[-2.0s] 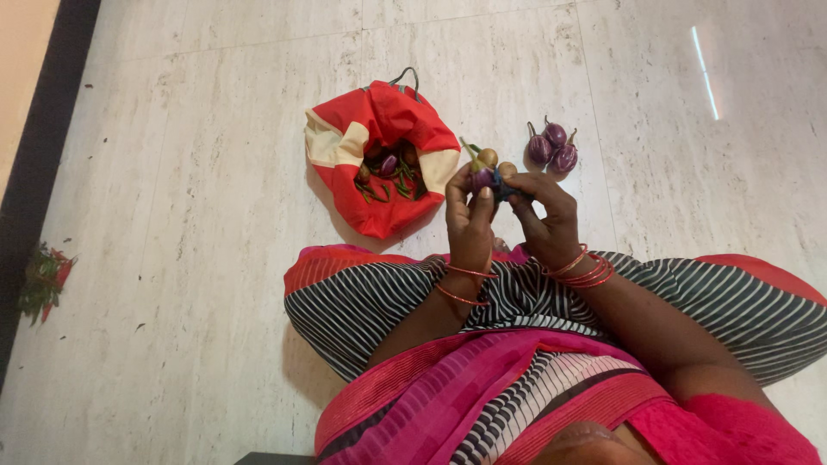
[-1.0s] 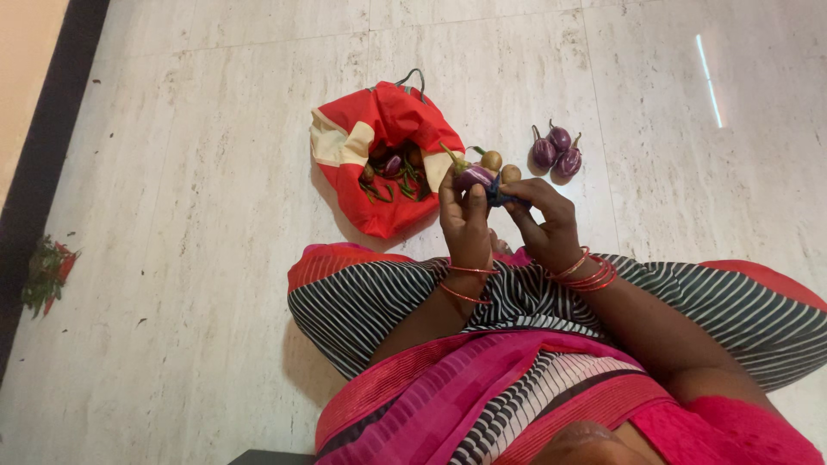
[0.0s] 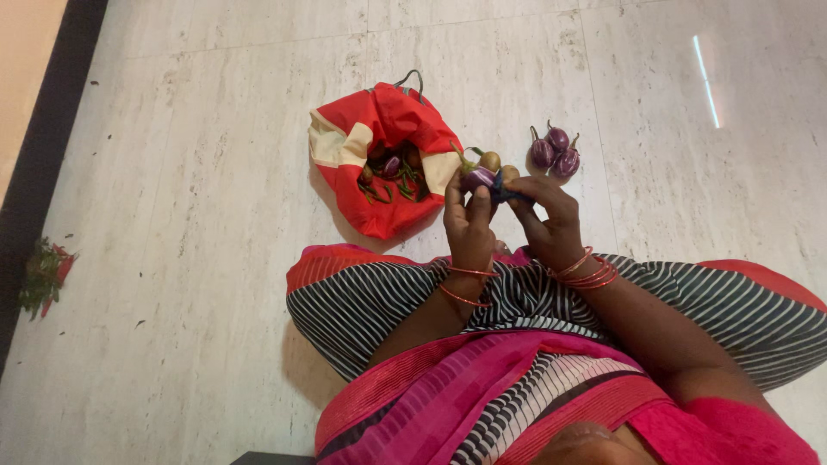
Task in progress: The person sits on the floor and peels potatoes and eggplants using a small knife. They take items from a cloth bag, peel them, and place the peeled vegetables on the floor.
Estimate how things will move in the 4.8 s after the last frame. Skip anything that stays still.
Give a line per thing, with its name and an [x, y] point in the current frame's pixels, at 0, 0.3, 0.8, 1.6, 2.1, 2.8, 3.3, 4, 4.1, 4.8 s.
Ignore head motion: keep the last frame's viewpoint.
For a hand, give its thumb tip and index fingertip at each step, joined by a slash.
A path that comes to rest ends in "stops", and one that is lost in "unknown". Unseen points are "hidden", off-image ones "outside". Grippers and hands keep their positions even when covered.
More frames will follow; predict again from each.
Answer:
small purple eggplant: [478, 178] [485, 179] [530, 211] [467, 184] [514, 200] [479, 181] [501, 194] [498, 200] [484, 189] [498, 186]
dark blue cloth: [503, 190] [507, 191] [540, 171] [497, 206] [529, 178] [506, 197] [521, 187] [519, 191] [512, 193] [518, 186]
left hand: [483, 190]/[470, 163] [490, 189]/[480, 161] [529, 220]/[522, 178] [465, 190]/[439, 165] [522, 208]/[506, 170] [476, 191]/[461, 163] [514, 205]/[499, 170] [513, 204]/[493, 175] [495, 199]/[473, 175] [500, 196]/[488, 168]
right hand: [512, 198]/[511, 183] [515, 197]/[515, 182] [545, 177]/[544, 162] [501, 210]/[499, 194] [531, 184]/[530, 169] [507, 204]/[507, 188] [524, 191]/[523, 178] [521, 195]/[521, 179] [511, 202]/[511, 186] [522, 194]/[521, 180]

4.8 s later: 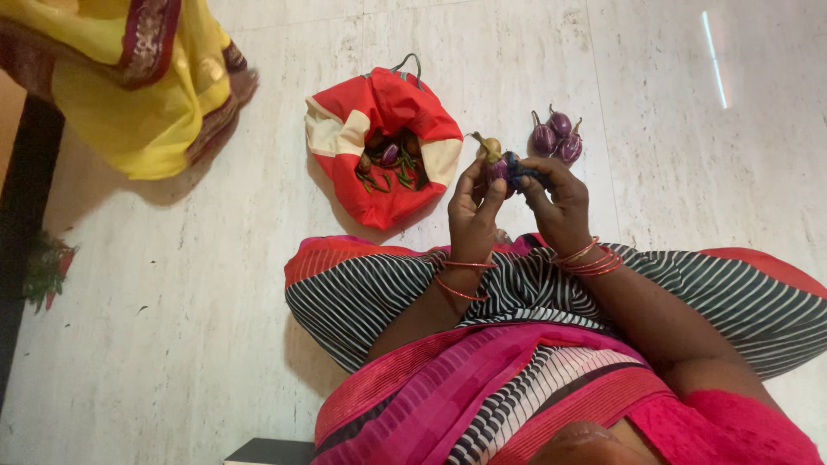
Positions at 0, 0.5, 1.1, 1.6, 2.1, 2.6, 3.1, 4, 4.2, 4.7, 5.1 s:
small purple eggplant: [498, 172] [489, 171] [494, 171] [496, 177] [484, 171] [505, 187] [516, 191] [484, 172] [495, 180] [502, 183] [472, 176]
left hand: [500, 182]/[488, 153] [500, 184]/[483, 159] [498, 183]/[476, 159] [510, 189]/[494, 162] [484, 178]/[474, 155] [515, 192]/[498, 163] [517, 195]/[503, 161] [495, 185]/[471, 156] [512, 192]/[490, 160] [504, 190]/[487, 163] [475, 184]/[453, 164]
right hand: [522, 179]/[522, 165] [514, 185]/[515, 170] [520, 179]/[520, 165] [522, 178]/[521, 164] [510, 187]/[510, 174] [524, 176]/[524, 164] [530, 172]/[528, 158] [513, 185]/[513, 172] [521, 180]/[521, 167] [520, 179]/[520, 165] [509, 190]/[508, 177]

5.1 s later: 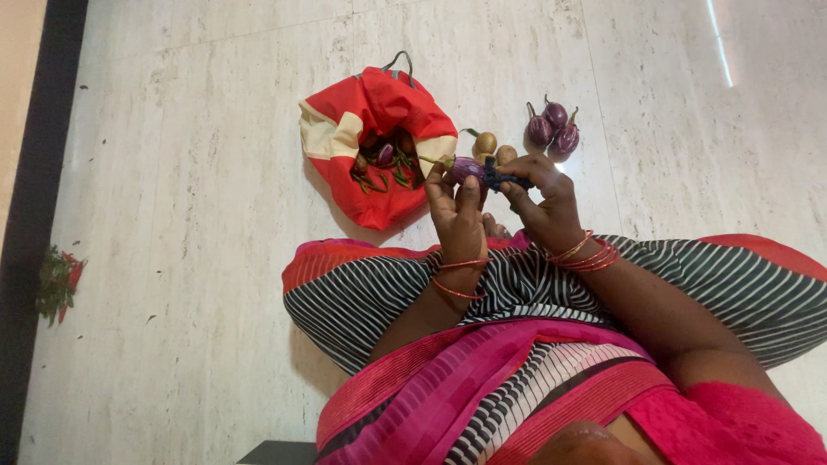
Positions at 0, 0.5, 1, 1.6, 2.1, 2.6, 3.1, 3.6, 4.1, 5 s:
small purple eggplant: [465, 172] [502, 184] [480, 179] [612, 95] [566, 152] hidden hidden hidden [553, 146] [553, 146]
dark blue cloth: [499, 177] [521, 159] [507, 176] [640, 102] [578, 152] [568, 180] [547, 181] [543, 136] [584, 88] [584, 97]
left hand: [469, 181]/[445, 161] [503, 189]/[490, 158] [484, 183]/[473, 158] [488, 181]/[483, 163] [496, 184]/[492, 164] [478, 182]/[476, 167] [439, 181]/[431, 166] [434, 182]/[426, 170] [451, 182]/[446, 168] [499, 185]/[499, 168]
right hand: [503, 185]/[501, 171] [520, 164]/[516, 151] [488, 201]/[492, 151] [601, 112]/[629, 94] [567, 158]/[577, 142] [571, 197]/[572, 190] [544, 191]/[549, 184] [538, 145]/[536, 133] [589, 104]/[584, 95] [585, 112]/[569, 93]

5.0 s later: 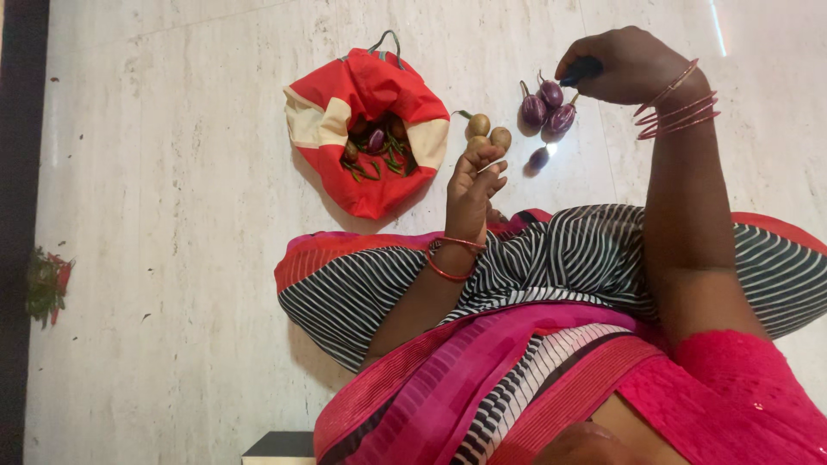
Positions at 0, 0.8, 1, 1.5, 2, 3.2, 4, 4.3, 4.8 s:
small purple eggplant: [539, 159] [539, 159] [539, 159] [539, 159] [539, 159] [539, 159] [539, 159] [582, 138] [577, 132]
dark blue cloth: [581, 70] [487, 111] hidden hidden hidden [604, 80] [603, 78] [581, 80] [622, 81]
green chili: hidden [435, 165] [409, 166] [454, 176] [457, 172] hidden hidden [452, 164] [452, 164]
red and cream cloth bag: [368, 133] [368, 133] [368, 133] [368, 133] [368, 133] [359, 134] [350, 139] stops
left hand: [494, 169]/[494, 150] [445, 160]/[441, 141] [426, 162]/[420, 145] [436, 161]/[445, 152] [441, 159]/[450, 147] [432, 139]/[427, 141] [476, 139]/[469, 133] [564, 159]/[572, 136] [538, 172]/[557, 144]
right hand: [583, 85]/[566, 65] [489, 124]/[485, 118] [530, 122]/[534, 122] [465, 205]/[463, 195] [530, 146]/[531, 143] [605, 95]/[600, 83] [595, 93]/[591, 81] [572, 95]/[562, 83] [611, 87]/[597, 78]

